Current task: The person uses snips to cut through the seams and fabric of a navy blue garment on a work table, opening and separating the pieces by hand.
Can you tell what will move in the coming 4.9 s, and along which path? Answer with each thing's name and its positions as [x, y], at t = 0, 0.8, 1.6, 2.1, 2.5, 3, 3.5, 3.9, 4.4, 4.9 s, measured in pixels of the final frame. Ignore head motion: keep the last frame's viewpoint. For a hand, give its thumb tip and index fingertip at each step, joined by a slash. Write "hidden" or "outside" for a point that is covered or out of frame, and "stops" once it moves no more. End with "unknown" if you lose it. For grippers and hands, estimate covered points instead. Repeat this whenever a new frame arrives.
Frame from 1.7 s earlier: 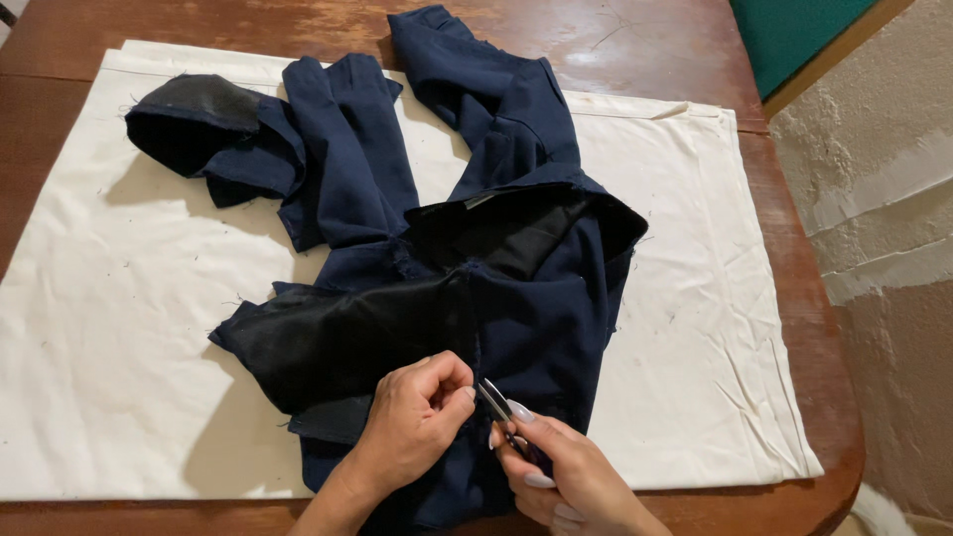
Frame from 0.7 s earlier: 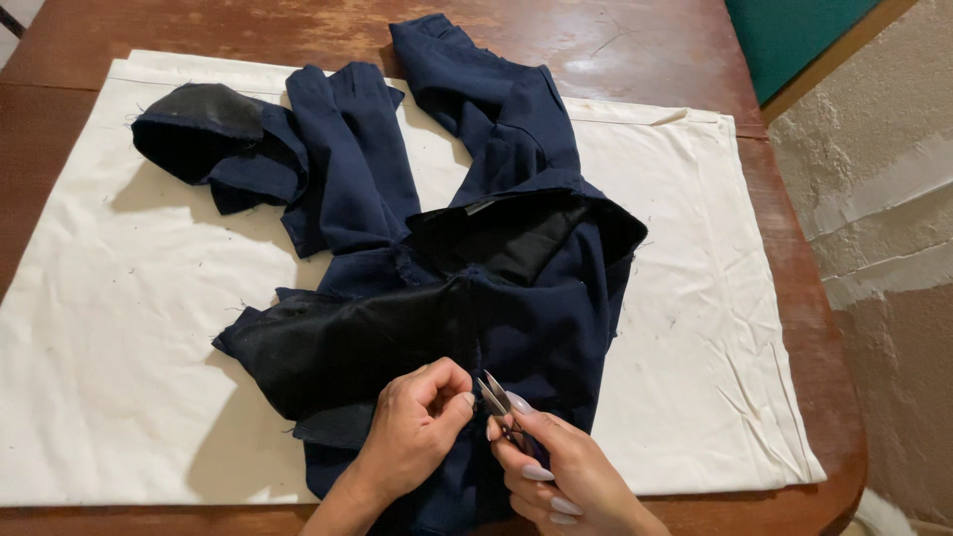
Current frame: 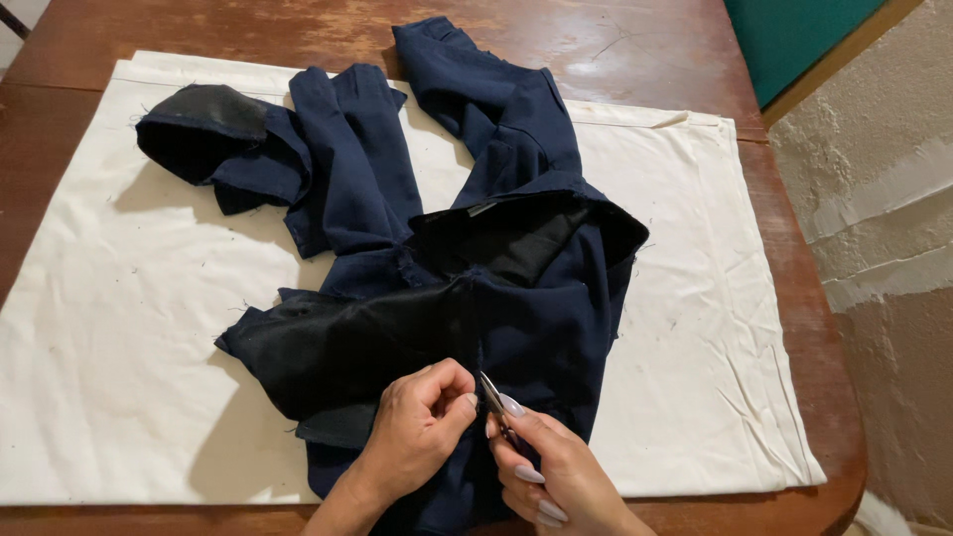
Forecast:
purple-handled thread snips: [503, 415] [512, 408] [499, 400] [498, 402] [497, 402] [498, 402] [498, 402] [503, 403] [503, 409] [536, 396]
left hand: [470, 399]/[463, 412] [466, 400]/[462, 411] [467, 372]/[455, 383] [464, 371]/[454, 389] [463, 375]/[458, 389] [463, 377]/[458, 390] [462, 376]/[457, 391] stops
right hand: [505, 404]/[488, 435] [518, 391]/[493, 425] [507, 390]/[490, 421] [503, 392]/[487, 422] [501, 394]/[484, 423] [501, 390]/[482, 421] [500, 390]/[481, 418] [509, 390]/[484, 419] [509, 396]/[489, 429] [543, 387]/[520, 413]

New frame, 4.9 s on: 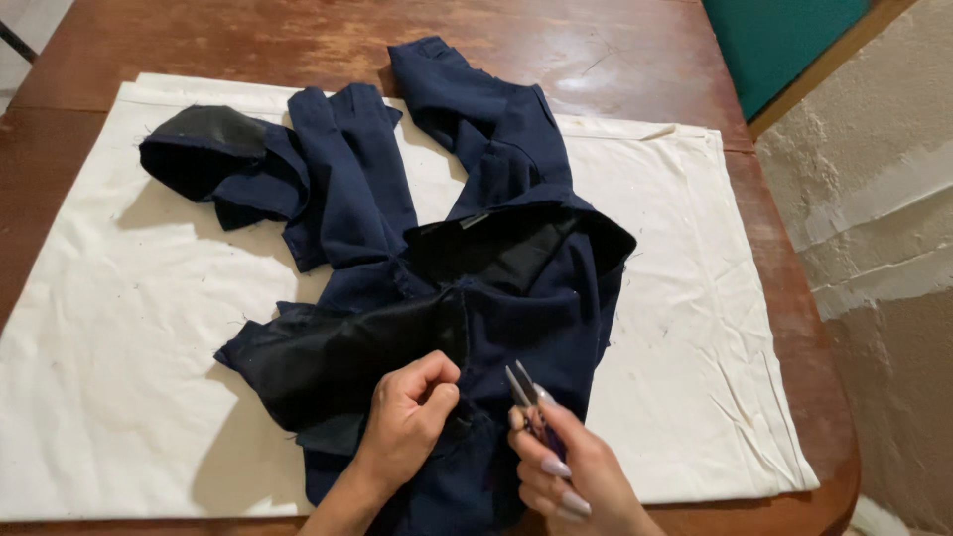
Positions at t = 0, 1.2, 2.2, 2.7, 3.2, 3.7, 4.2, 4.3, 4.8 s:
purple-handled thread snips: [532, 406] [495, 404] [493, 407] [501, 393] [495, 400] [490, 387] [496, 391] [504, 386] [494, 380]
right hand: [539, 398]/[515, 424] [503, 390]/[478, 425] [498, 395]/[479, 426] [506, 380]/[485, 414] [503, 382]/[477, 418] [494, 371]/[472, 406] [504, 380]/[478, 405] [509, 382]/[484, 405] [499, 363]/[476, 402]

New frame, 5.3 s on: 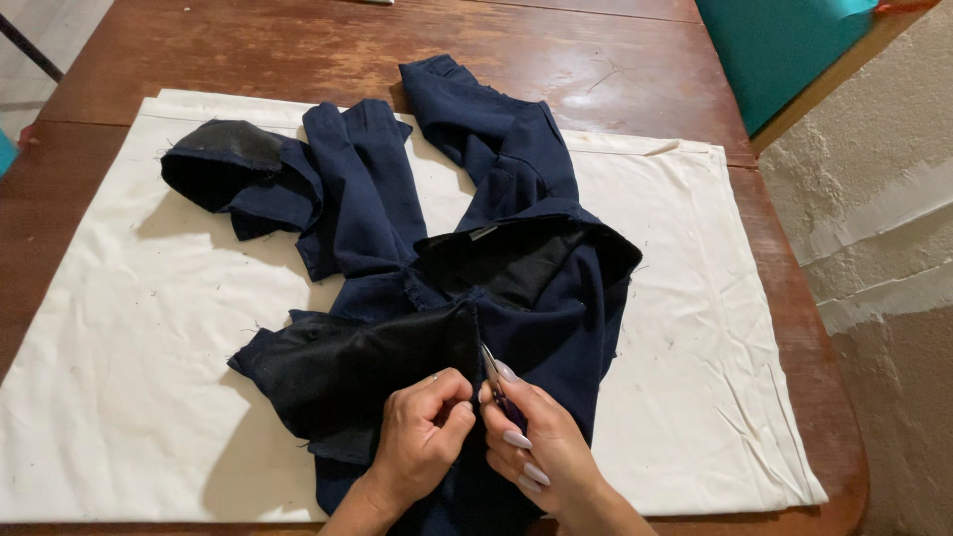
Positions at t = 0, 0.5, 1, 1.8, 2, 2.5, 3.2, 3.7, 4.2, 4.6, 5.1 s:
purple-handled thread snips: [496, 386] [495, 379] [493, 364] [491, 354] [494, 350] [494, 348] [568, 348] [564, 347] [549, 365] [482, 372] [479, 367]
left hand: [464, 406]/[461, 421] [463, 406]/[459, 419] [462, 407]/[458, 420] [462, 409]/[455, 423] [461, 409]/[455, 423] [462, 411]/[453, 423] [471, 319]/[448, 308] [468, 315]/[464, 318] [443, 322]/[434, 342] [446, 332]/[436, 350] [448, 335]/[438, 352]
right hand: [500, 372]/[478, 400] [499, 365]/[479, 392] [498, 351]/[478, 380] [496, 339]/[474, 369] [497, 335]/[475, 365] [502, 334]/[480, 361] [570, 341]/[543, 359] [570, 335]/[540, 359] [558, 355]/[528, 379] [492, 365]/[463, 398] [487, 358]/[463, 391]

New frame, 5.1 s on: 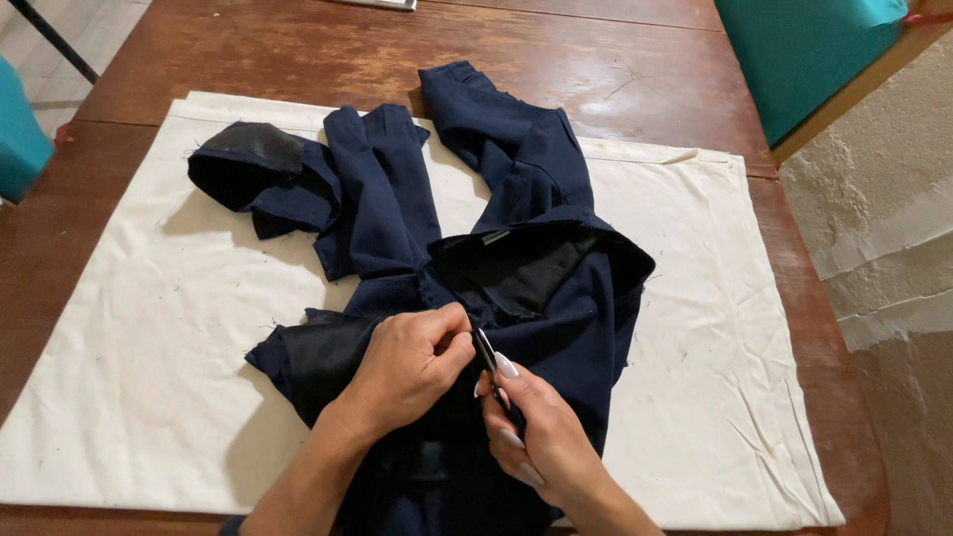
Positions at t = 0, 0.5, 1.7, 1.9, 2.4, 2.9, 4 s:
purple-handled thread snips: [493, 369] [493, 367] [508, 386] [511, 389] [517, 376] [582, 328] [622, 260]
left hand: [463, 336]/[452, 353] [465, 335]/[453, 354] [471, 356]/[458, 376] [473, 360]/[459, 379] [482, 372]/[469, 389] [471, 398]/[454, 417] [449, 357]/[438, 379]
right hand: [501, 360]/[476, 392] [499, 355]/[478, 389] [517, 375]/[488, 405] [518, 372]/[488, 406] [527, 363]/[499, 391] [592, 299]/[550, 336] [570, 273]/[597, 263]

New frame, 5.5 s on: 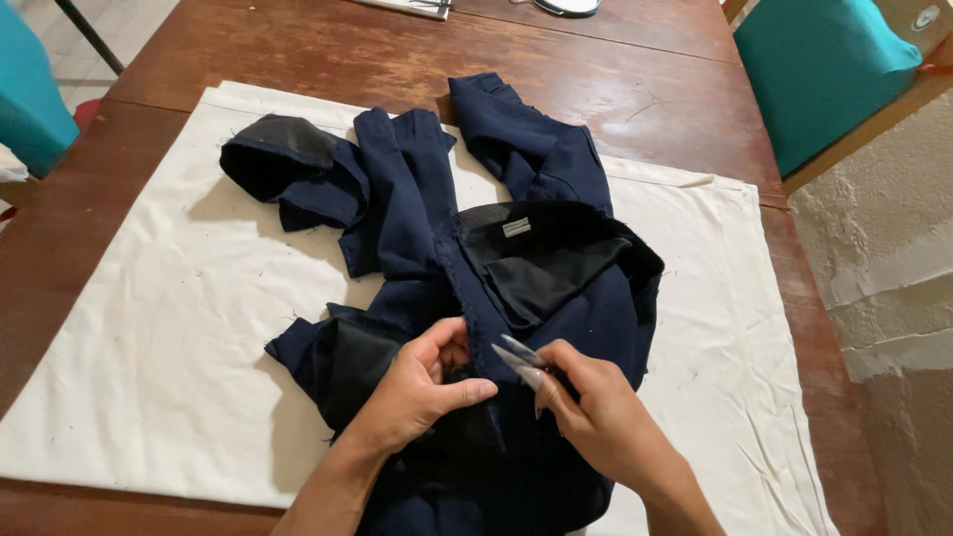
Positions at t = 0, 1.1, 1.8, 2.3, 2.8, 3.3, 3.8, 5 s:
purple-handled thread snips: [539, 366] [522, 352] [516, 335] [506, 339] [501, 337] [494, 321] [489, 329] [495, 260]
left hand: [497, 389]/[497, 330] [494, 389]/[492, 344] [489, 392]/[488, 346] [468, 347]/[482, 328] [469, 346]/[470, 351] [465, 349]/[456, 360] [454, 325]/[452, 341] [468, 346]/[456, 359]
right hand: [536, 376]/[540, 390] [507, 358]/[511, 379] [497, 339]/[510, 361] [487, 348]/[503, 368] [477, 344]/[493, 368] [472, 324]/[487, 351] [472, 335]/[484, 359] [485, 270]/[494, 294]

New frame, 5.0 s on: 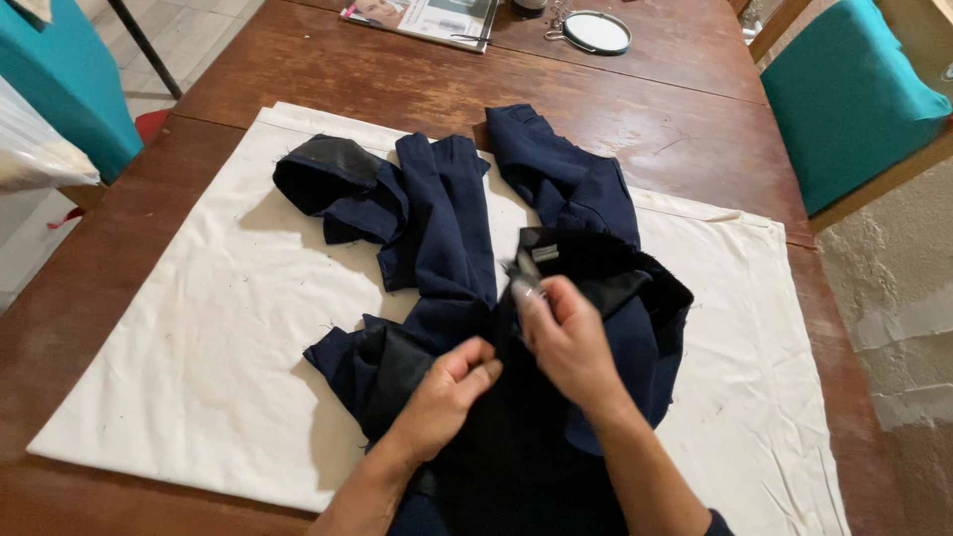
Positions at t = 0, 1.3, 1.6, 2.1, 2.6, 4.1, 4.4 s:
purple-handled thread snips: [532, 283] [597, 314] [650, 327] [660, 281] [678, 282] [530, 273] [544, 265]
left hand: [500, 364]/[489, 376] [465, 292]/[468, 276] [454, 277]/[463, 272] [491, 240]/[502, 245] [456, 219]/[470, 220] [498, 267]/[471, 284] [509, 273]/[475, 300]
right hand: [522, 292]/[528, 316] [604, 326]/[612, 331] [659, 345]/[657, 326] [646, 288]/[665, 285] [654, 283]/[678, 274] [506, 278]/[505, 277] [517, 268]/[517, 271]

